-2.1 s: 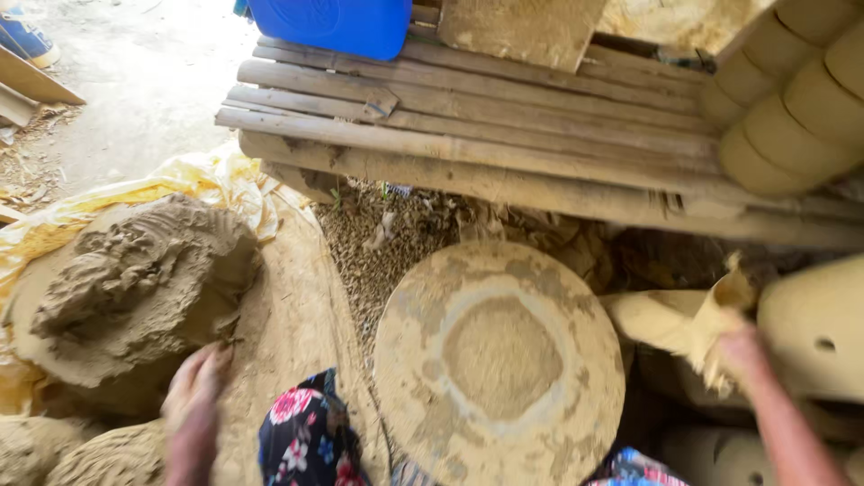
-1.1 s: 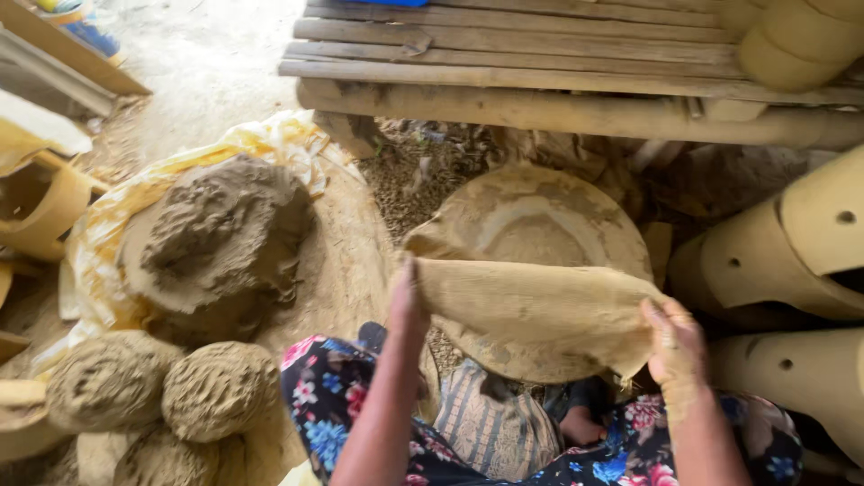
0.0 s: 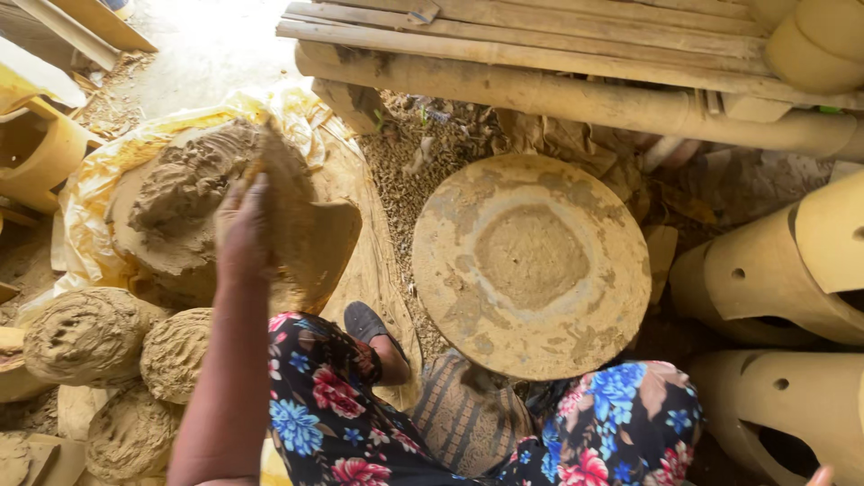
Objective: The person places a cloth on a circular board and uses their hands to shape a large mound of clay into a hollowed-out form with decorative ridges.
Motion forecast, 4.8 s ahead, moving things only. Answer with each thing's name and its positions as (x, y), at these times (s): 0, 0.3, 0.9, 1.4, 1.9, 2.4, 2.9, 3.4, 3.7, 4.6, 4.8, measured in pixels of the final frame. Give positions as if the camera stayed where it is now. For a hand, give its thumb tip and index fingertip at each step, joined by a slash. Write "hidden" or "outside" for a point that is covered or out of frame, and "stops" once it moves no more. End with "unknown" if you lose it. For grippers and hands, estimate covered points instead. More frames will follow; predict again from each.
clay-stained burlap cloth: (300, 229) (313, 206) (375, 126) (616, 151) (542, 253) (540, 247) (539, 261) (543, 261) (534, 258) (529, 273) (537, 282)
left hand: (262, 179)/(270, 169) (288, 179)/(294, 173) (382, 143)/(397, 132) (443, 96)/(456, 79) (439, 230)/(429, 228) (462, 199)/(448, 214) (448, 204)/(443, 217) (468, 249)/(442, 205) (452, 255)/(418, 238) (486, 142)/(454, 141) (543, 213)/(548, 179)
right hand: (781, 443)/(813, 422) (572, 299)/(594, 240) (512, 239)/(532, 220) (691, 247)/(684, 242) (623, 302)/(628, 316) (638, 233)/(616, 254) (630, 273)/(637, 274) (626, 276)/(650, 273) (627, 279)/(653, 275) (633, 279)/(648, 278) (633, 287)/(651, 281)

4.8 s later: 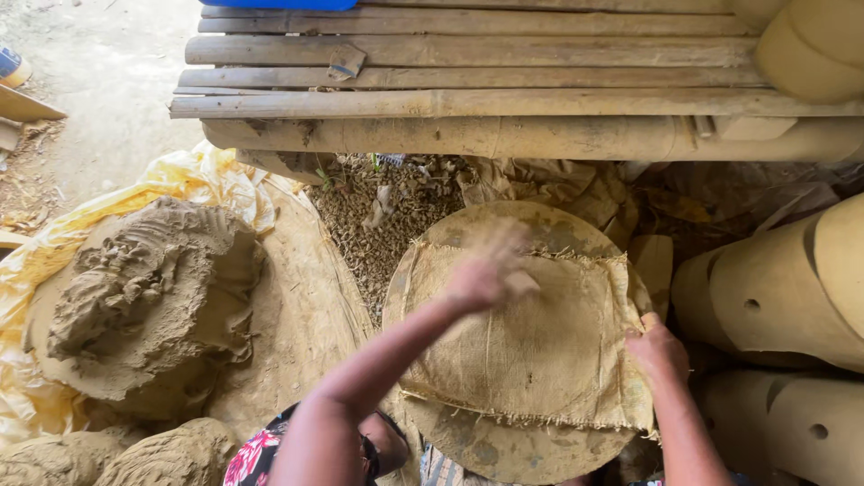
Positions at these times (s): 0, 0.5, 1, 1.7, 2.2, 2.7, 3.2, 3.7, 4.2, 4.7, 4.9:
large lump of clay: (169, 459) (169, 459) (169, 459) (169, 459) (169, 459) (169, 459) (169, 459) (169, 459) (169, 459) (177, 455) (197, 452)
left hand: (521, 289)/(519, 245) (425, 222)/(391, 202) (452, 333)/(429, 287) (433, 311)/(402, 281) (408, 309)/(393, 301) (410, 320)/(382, 303) (396, 325)/(377, 311) (400, 325)/(380, 316) (269, 419)/(259, 378) outside (157, 451)/(147, 471)
right hand: (628, 335)/(645, 321) (616, 322)/(636, 307) (621, 329)/(638, 328) (574, 344)/(592, 304) (562, 354)/(586, 311) (523, 327)/(534, 286) (421, 364)/(425, 318) (491, 312)/(495, 270) unknown

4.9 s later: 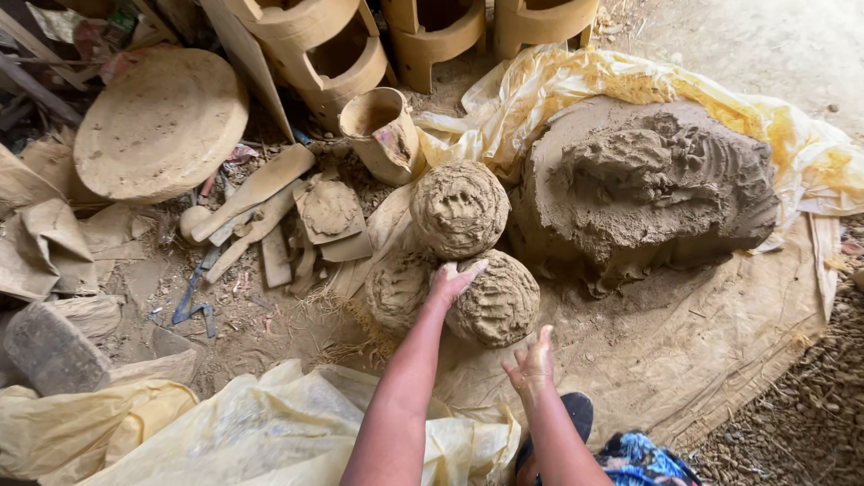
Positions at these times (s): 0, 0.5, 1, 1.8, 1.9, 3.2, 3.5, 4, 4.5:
large lump of clay: (491, 297) (528, 335) (576, 377) outside outside outside outside outside outside
left hand: (486, 267)/(458, 258) (534, 359)/(498, 320) (510, 357)/(521, 332) outside outside outside outside/(666, 477) outside/(799, 425) outside/(842, 443)
right hand: (550, 323)/(538, 331) (559, 311)/(529, 305) (716, 415)/(649, 360) outside outside outside outside outside outside

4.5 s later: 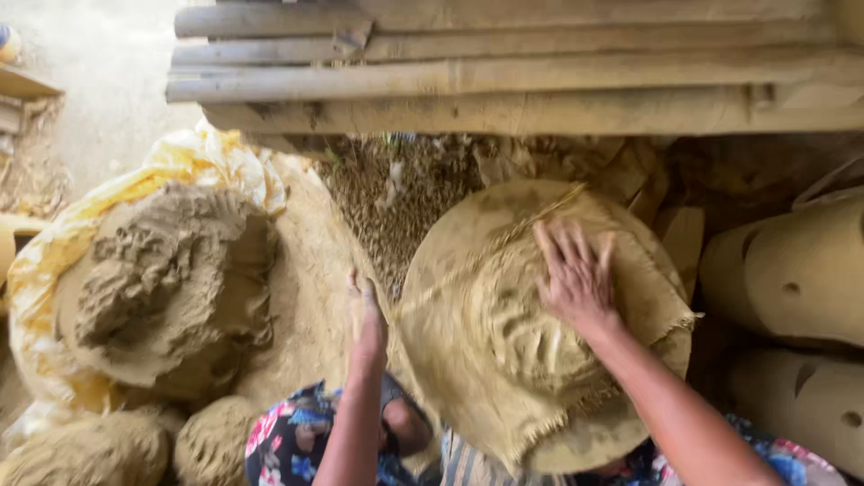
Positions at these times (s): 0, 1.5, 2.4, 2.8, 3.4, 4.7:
clay-stained burlap cloth: (466, 337) (448, 347) (531, 412) (535, 425) (455, 291) (538, 464)
round pottery turning board: (545, 325) (539, 347) (540, 339) (542, 345) (540, 339) (544, 364)
large lump of clay: (547, 316) (537, 337) (536, 327) (540, 336) (534, 335) (541, 361)
left hand: (364, 277)/(351, 267) (390, 283)/(374, 278) (409, 300)/(383, 291) (413, 331)/(395, 319) (416, 310)/(402, 300) (409, 309)/(383, 301)
right hand: (521, 277)/(526, 218) (511, 262)/(526, 210) (542, 249)/(575, 185) (530, 273)/(560, 223) (517, 266)/(534, 214) (521, 294)/(540, 243)

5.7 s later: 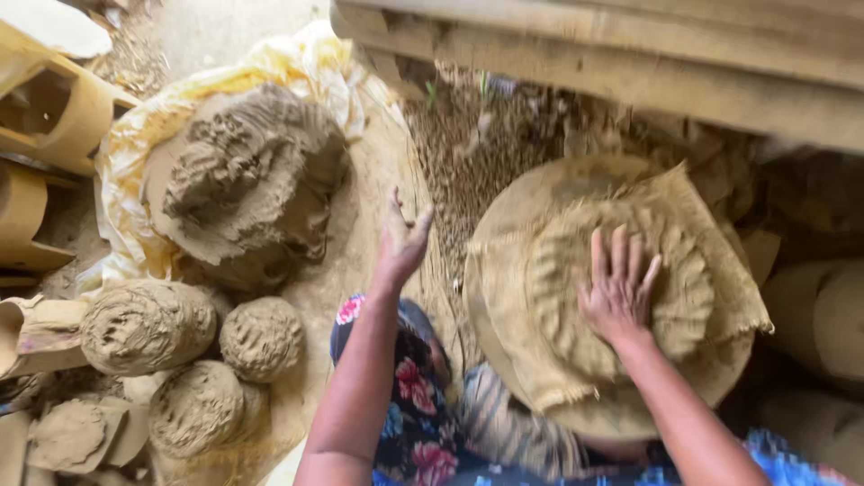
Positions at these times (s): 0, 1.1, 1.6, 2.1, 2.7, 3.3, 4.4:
clay-stained burlap cloth: (520, 324) (520, 281) (516, 318) (595, 409) (511, 291) (591, 407) (592, 411)
round pottery turning board: (607, 297) (615, 301) (608, 300) (610, 310) (608, 290) (612, 311) (625, 333)
large lump of clay: (618, 292) (626, 297) (619, 293) (618, 305) (618, 284) (620, 299) (629, 316)
left hand: (431, 205)/(390, 181) (440, 210)/(404, 184) (450, 212)/(414, 182) (449, 212)/(416, 185) (446, 207)/(414, 178) (449, 220)/(421, 191) (482, 249)/(448, 211)
right hand: (606, 251)/(635, 210) (616, 244)/(671, 210) (579, 261)/(610, 215) (644, 247)/(681, 201) (560, 263)/(590, 222) (645, 243)/(685, 199) (585, 298)/(607, 253)

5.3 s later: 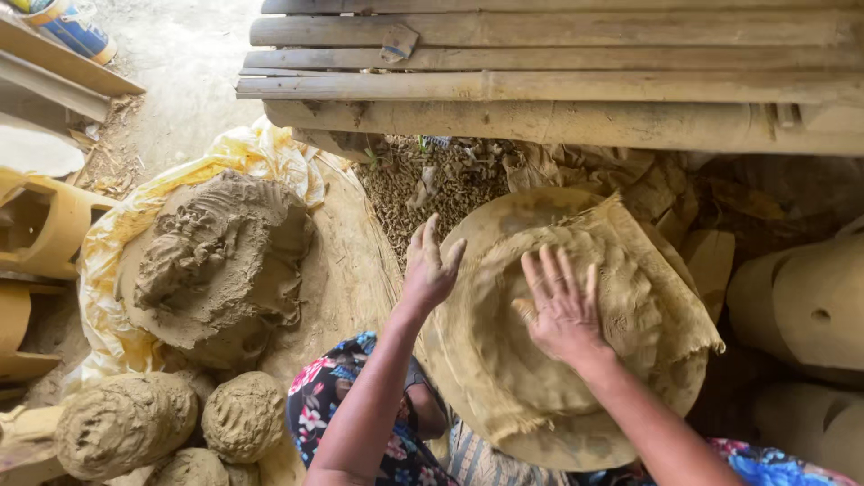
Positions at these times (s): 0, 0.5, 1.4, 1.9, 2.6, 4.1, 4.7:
clay-stained burlap cloth: (661, 304) (548, 421) (542, 387) (493, 397) (538, 414) (660, 360) (662, 310)
large lump of clay: (567, 320) (560, 320) (552, 310) (553, 313) (555, 312) (557, 301) (552, 318)
left hand: (461, 241)/(430, 213) (438, 267)/(422, 261) (516, 263)/(491, 231) (519, 265)/(493, 226) (533, 266)/(508, 217) (526, 247)/(504, 211) (529, 263)/(513, 221)
right hand: (519, 307)/(529, 260) (513, 291)/(539, 245) (590, 278)/(630, 240) (584, 269)/(631, 223) (581, 261)/(608, 228) (576, 270)/(608, 219) (567, 265)/(587, 231)

